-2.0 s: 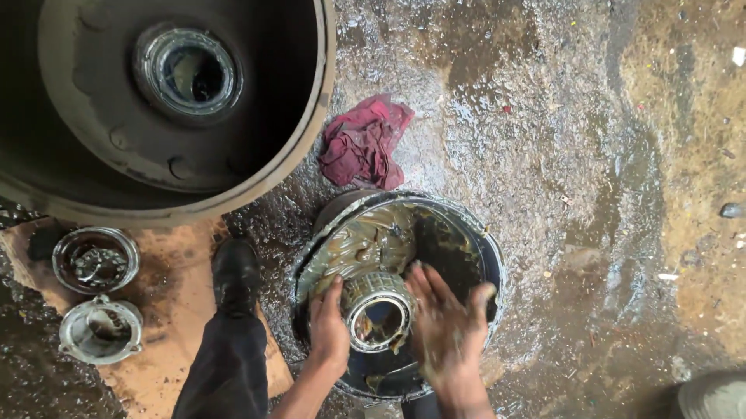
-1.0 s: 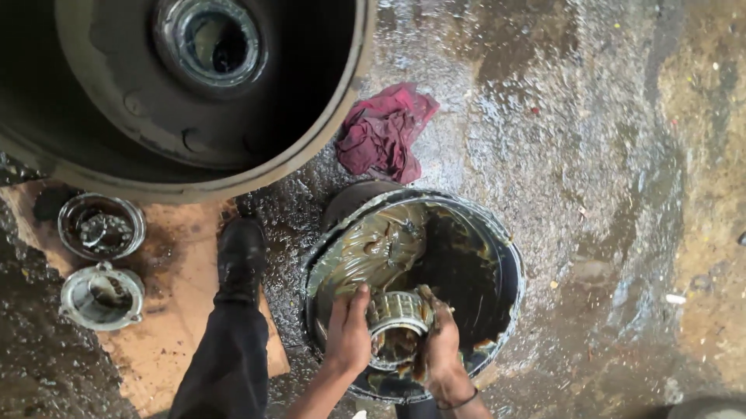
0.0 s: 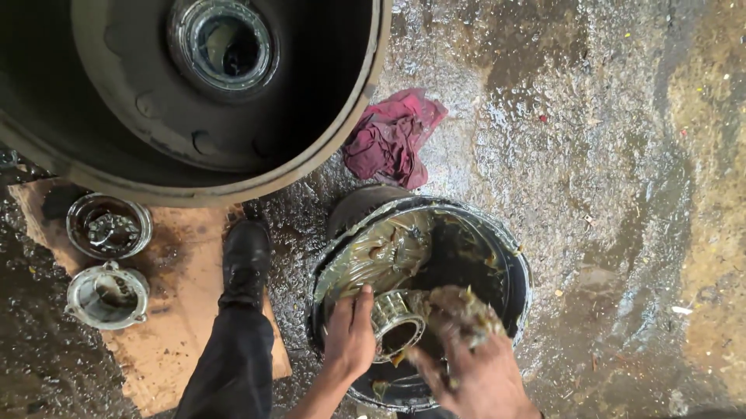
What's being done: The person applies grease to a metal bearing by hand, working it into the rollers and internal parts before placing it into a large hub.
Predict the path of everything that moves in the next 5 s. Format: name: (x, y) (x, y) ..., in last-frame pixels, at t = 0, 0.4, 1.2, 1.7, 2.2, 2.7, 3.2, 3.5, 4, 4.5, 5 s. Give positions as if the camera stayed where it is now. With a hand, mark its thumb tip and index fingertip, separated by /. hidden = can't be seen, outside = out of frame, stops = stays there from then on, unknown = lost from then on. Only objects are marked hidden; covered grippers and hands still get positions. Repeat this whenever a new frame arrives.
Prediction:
greasy metal roller bearing: (394, 325) (397, 318) (403, 327) (375, 313) (382, 312) (376, 320) (366, 315) (369, 319) (369, 303) (377, 304) (375, 305)
left hand: (363, 287)/(374, 293) (377, 299)/(379, 303) (366, 290)/(381, 315) (327, 285)/(351, 277) (330, 280)/(360, 290) (331, 285)/(350, 290) (340, 288)/(351, 291) (321, 286)/(338, 287) (325, 280)/(352, 289) (332, 276)/(364, 287) (335, 279)/(338, 276)
right hand: (404, 364)/(423, 302) (397, 324)/(394, 297) (409, 329)/(407, 305) (450, 332)/(430, 326) (495, 301)/(457, 309) (380, 233)/(380, 229) (389, 284)/(393, 268) (428, 303)/(420, 299) (359, 362)/(395, 301) (400, 330)/(410, 299) (417, 354)/(409, 327)

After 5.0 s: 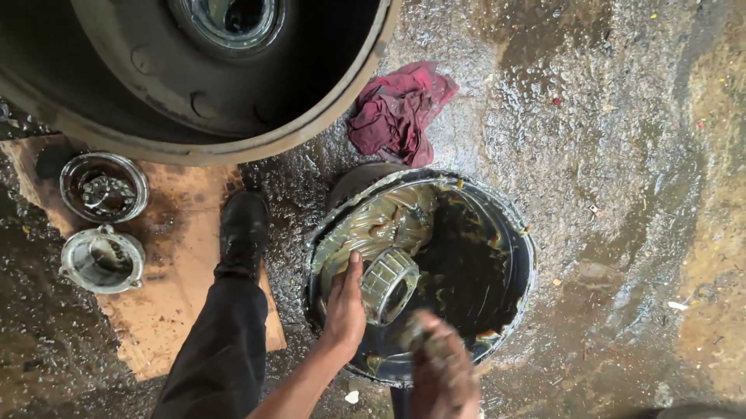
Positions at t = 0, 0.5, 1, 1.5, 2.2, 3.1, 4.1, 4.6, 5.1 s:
greasy metal roller bearing: (388, 286) (388, 281) (386, 287) (388, 282) (390, 284) (388, 293) (394, 300) (403, 301) (402, 313)
left hand: (351, 256)/(350, 255) (349, 256)/(355, 265) (349, 259)/(367, 272) (351, 258)/(375, 272) (350, 256)/(371, 262) (351, 263)/(377, 281) (359, 266)/(383, 286) (375, 269)/(383, 306) (371, 282)/(385, 304)
right hand: (431, 337)/(423, 310) (403, 362)/(400, 333) (410, 369)/(405, 334) (431, 376)/(423, 329) (416, 366)/(426, 303) (433, 356)/(424, 283) (431, 313)/(456, 262) (405, 294)/(412, 274) (429, 307)/(426, 266)

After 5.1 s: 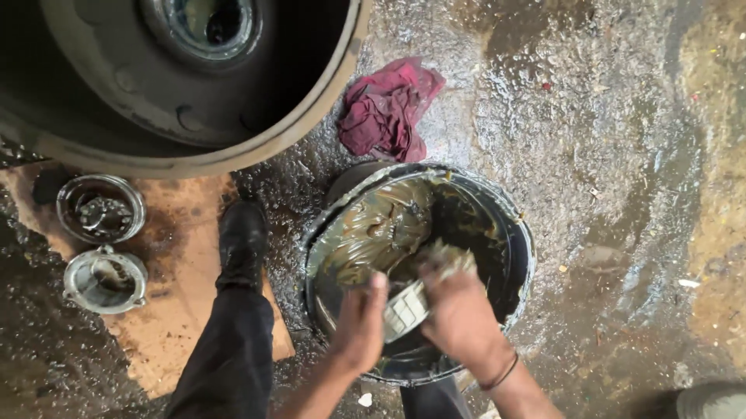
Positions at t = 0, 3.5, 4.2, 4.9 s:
greasy metal roller bearing: (403, 310) (140, 280) stops
left hand: (371, 282)/(388, 302) (93, 308)/(124, 300) (399, 326)/(403, 280) (404, 322)/(397, 274)
right hand: (429, 302)/(423, 261) (491, 288)/(465, 290) (437, 366)/(458, 297) outside/(494, 377)

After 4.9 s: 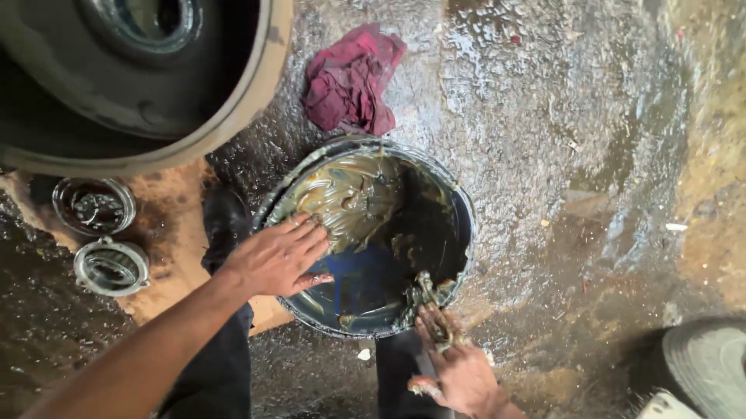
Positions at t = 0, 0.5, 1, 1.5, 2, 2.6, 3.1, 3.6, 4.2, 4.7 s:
left hand: (327, 276)/(323, 232) (326, 275)/(320, 231) (346, 286)/(331, 230) (393, 415)/(361, 341) (363, 346)/(366, 285) (340, 286)/(340, 233) (339, 286)/(339, 233) (335, 287)/(337, 237) stops
right hand: (409, 385)/(425, 320) (475, 280)/(402, 277) (431, 341)/(454, 293) (368, 312)/(356, 283) (404, 277)/(405, 264) (414, 349)/(423, 281) (476, 267)/(402, 267) (456, 307)/(459, 310) (442, 277)/(429, 292) (396, 340)/(408, 271)

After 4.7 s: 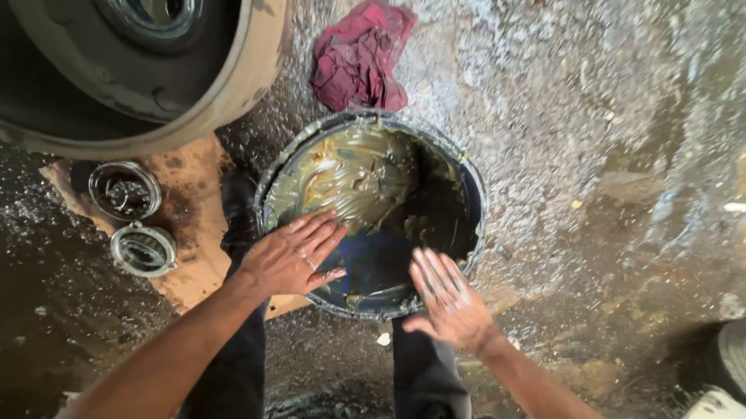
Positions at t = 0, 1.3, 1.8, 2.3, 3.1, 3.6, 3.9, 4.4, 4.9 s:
right hand: (403, 330)/(417, 261) (425, 267)/(444, 212) (348, 275)/(380, 244) (408, 292)/(413, 245) (379, 309)/(396, 237) (439, 343)/(445, 295) (409, 293)/(386, 262) (465, 269)/(399, 272) (523, 323)/(469, 307)

